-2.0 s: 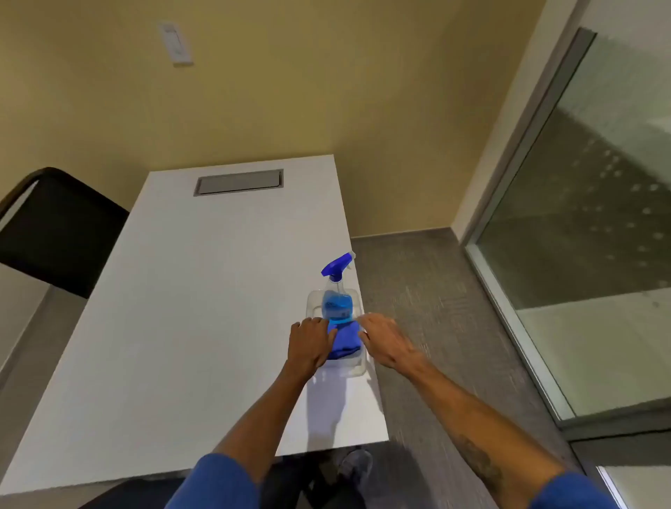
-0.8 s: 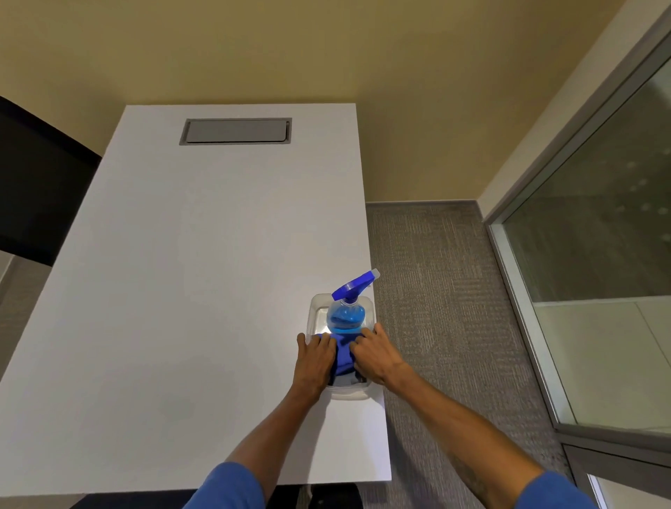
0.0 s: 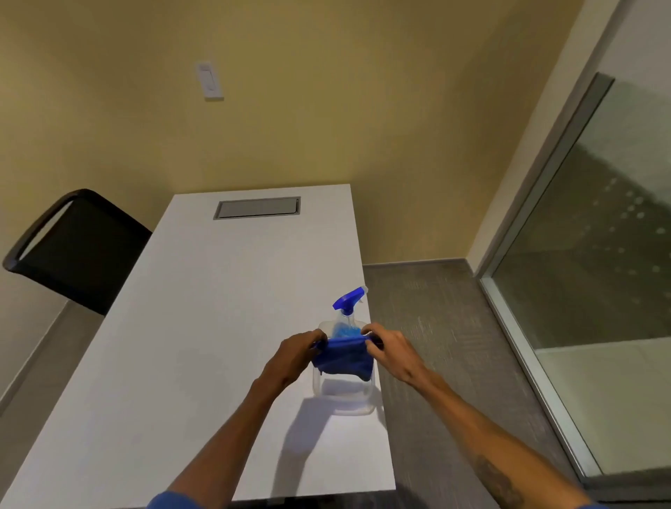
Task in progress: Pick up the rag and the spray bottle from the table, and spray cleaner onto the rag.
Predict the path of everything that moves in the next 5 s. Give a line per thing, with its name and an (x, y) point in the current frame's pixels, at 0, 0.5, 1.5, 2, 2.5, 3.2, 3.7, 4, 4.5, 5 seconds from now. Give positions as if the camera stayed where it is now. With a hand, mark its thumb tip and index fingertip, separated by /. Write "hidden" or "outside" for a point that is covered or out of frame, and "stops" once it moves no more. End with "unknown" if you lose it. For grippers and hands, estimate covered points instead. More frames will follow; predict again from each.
blue rag: (344, 357) (352, 351) (306, 345) (284, 339) (299, 309) (351, 273) (361, 288) (371, 291) stops
spray bottle with blue cleaner: (347, 322) (347, 322) (347, 322) (343, 332) (367, 329) (403, 376) (425, 401) (436, 407) (441, 413) (460, 410)
left hand: (321, 346)/(323, 344) (325, 329)/(334, 322) (282, 306)/(302, 315) (256, 306)/(279, 315) (270, 278)/(293, 287) (306, 238)/(342, 242) (329, 253)/(359, 261) (341, 256)/(367, 263) (341, 260)/(370, 268) (337, 256)/(363, 265)
right hand: (368, 341)/(362, 337) (386, 323)/(380, 315) (347, 324)/(373, 297) (341, 317)/(357, 303) (353, 287)/(364, 272) (375, 313)/(374, 303) (380, 311)/(380, 315) (387, 315)/(394, 332) (392, 319)/(398, 331) (415, 316)/(419, 334)

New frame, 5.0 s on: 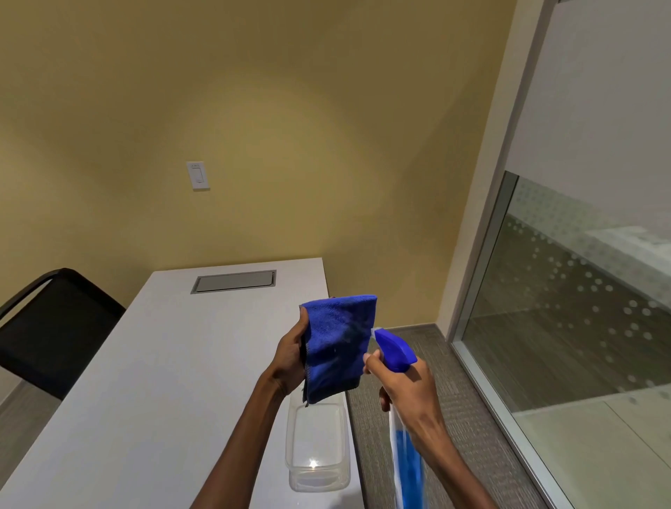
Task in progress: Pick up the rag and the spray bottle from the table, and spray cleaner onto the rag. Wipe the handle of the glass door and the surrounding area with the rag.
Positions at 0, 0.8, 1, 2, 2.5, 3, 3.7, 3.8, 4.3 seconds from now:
blue rag: (337, 345) (335, 345) (331, 346) (267, 335) (282, 332) (317, 339) (504, 396) (571, 433) outside
spray bottle with blue cleaner: (405, 436) (405, 441) (397, 439) (312, 389) (312, 388) (324, 397) (324, 397) (324, 397) hidden
left hand: (304, 315)/(327, 323) (301, 314)/(327, 322) (296, 317)/(321, 324) (236, 311)/(261, 307) (252, 306)/(275, 305) (289, 312)/(309, 315) (485, 322)/(506, 335) (537, 342)/(564, 361) outside
right hand: (366, 358)/(370, 374) (362, 363)/(369, 383) (356, 363)/(361, 381) (315, 364)/(322, 356) (308, 375)/(324, 352) (357, 361)/(359, 344) (580, 373)/(553, 378) (648, 401)/(615, 403) outside

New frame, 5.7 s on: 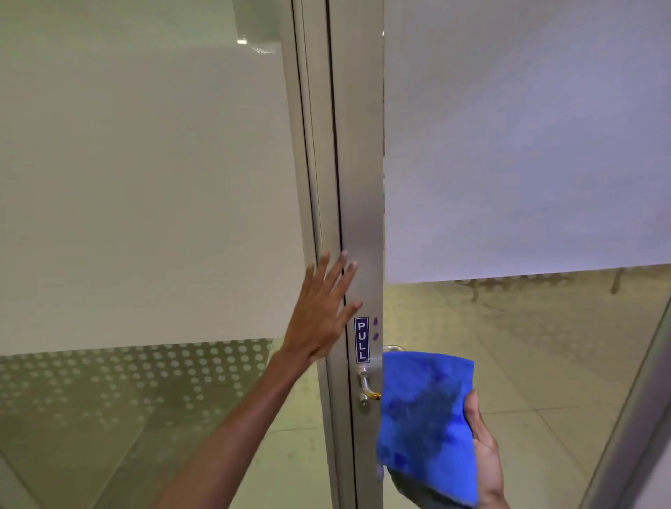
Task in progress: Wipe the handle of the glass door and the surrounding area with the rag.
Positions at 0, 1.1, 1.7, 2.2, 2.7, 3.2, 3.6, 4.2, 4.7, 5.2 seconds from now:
blue rag: (426, 425) (405, 326) (389, 323) (395, 328) (400, 356) (397, 376) (395, 379) (401, 384) (412, 391) (400, 392)
left hand: (359, 295)/(350, 258) (342, 241)/(337, 208) (346, 244)/(338, 207) stops
right hand: (454, 380)/(404, 375) (382, 321)/(401, 300) (368, 341)/(363, 312) (377, 349)/(363, 328) (380, 372)/(364, 357) (373, 374)/(363, 375) (368, 401)/(352, 387) (395, 408)/(377, 403) (407, 402)/(391, 404) (391, 402)/(378, 400)

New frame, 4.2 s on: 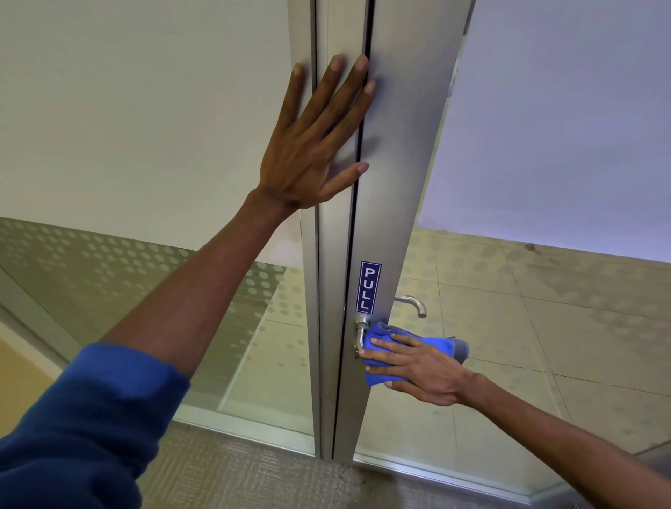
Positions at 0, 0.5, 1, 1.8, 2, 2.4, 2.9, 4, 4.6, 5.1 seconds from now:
blue rag: (405, 352) (415, 365) (400, 361) (400, 358) (401, 354) (403, 359) (411, 359) (410, 355) (415, 361) (391, 360)
right hand: (388, 379)/(368, 364) (404, 376)/(385, 370) (384, 372)/(370, 360) (359, 375)/(350, 346) (379, 377)/(358, 354) (404, 371)/(380, 363) (382, 371)/(380, 369) (394, 384)/(377, 361) (390, 379)/(377, 366) (355, 364)/(351, 348)

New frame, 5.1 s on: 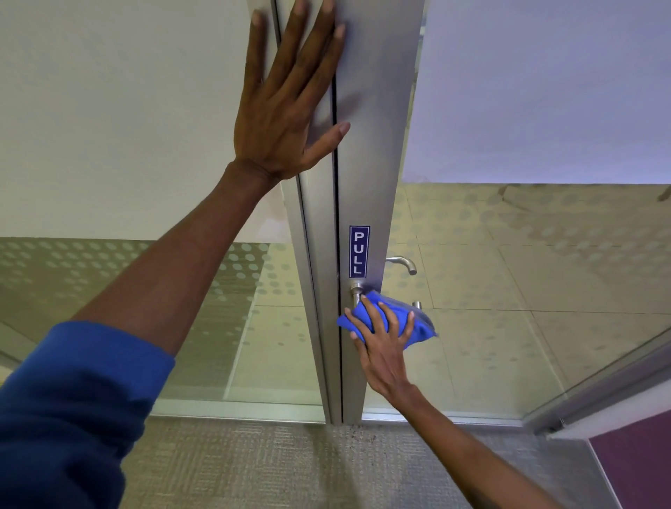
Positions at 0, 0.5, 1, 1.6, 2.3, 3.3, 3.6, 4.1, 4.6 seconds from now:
blue rag: (390, 319) (393, 313) (423, 316) (370, 333) (355, 365) (381, 403) (381, 410) (439, 448) outside
left hand: (342, 107)/(320, 27) (339, 105)/(320, 26) (341, 107)/(321, 27) (342, 106)/(320, 31) (347, 130)/(336, 32) (347, 370)/(355, 372) (340, 384)/(352, 368) (353, 417)/(390, 425) outside
right hand: (356, 328)/(349, 314) (373, 333)/(349, 310) (416, 334)/(400, 313) (403, 331)/(388, 311) (397, 340)/(358, 338) (412, 374)/(379, 364) (422, 429)/(400, 374) (515, 433)/(499, 440) outside/(524, 506)

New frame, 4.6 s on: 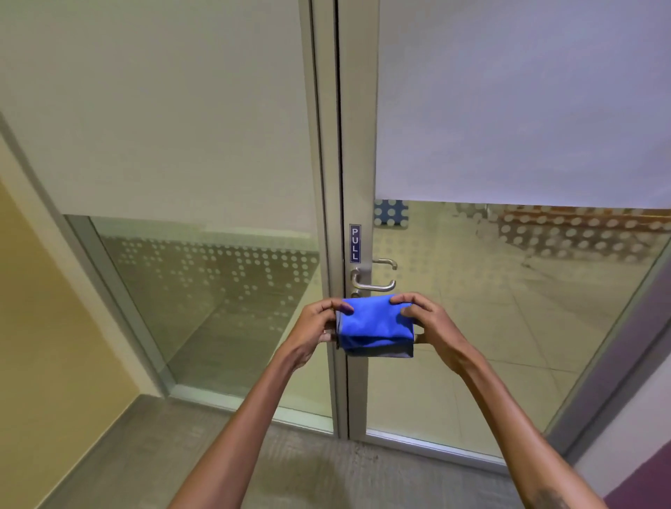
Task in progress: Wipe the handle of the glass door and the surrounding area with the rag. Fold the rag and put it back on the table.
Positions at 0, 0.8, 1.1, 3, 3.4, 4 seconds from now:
blue rag: (375, 325) (239, 384) (127, 482) outside outside outside
left hand: (333, 319)/(351, 315) (207, 384)/(199, 377) outside/(78, 493) outside outside outside
right hand: (405, 313)/(391, 306) (265, 366)/(269, 351) (162, 453)/(158, 447) outside outside outside

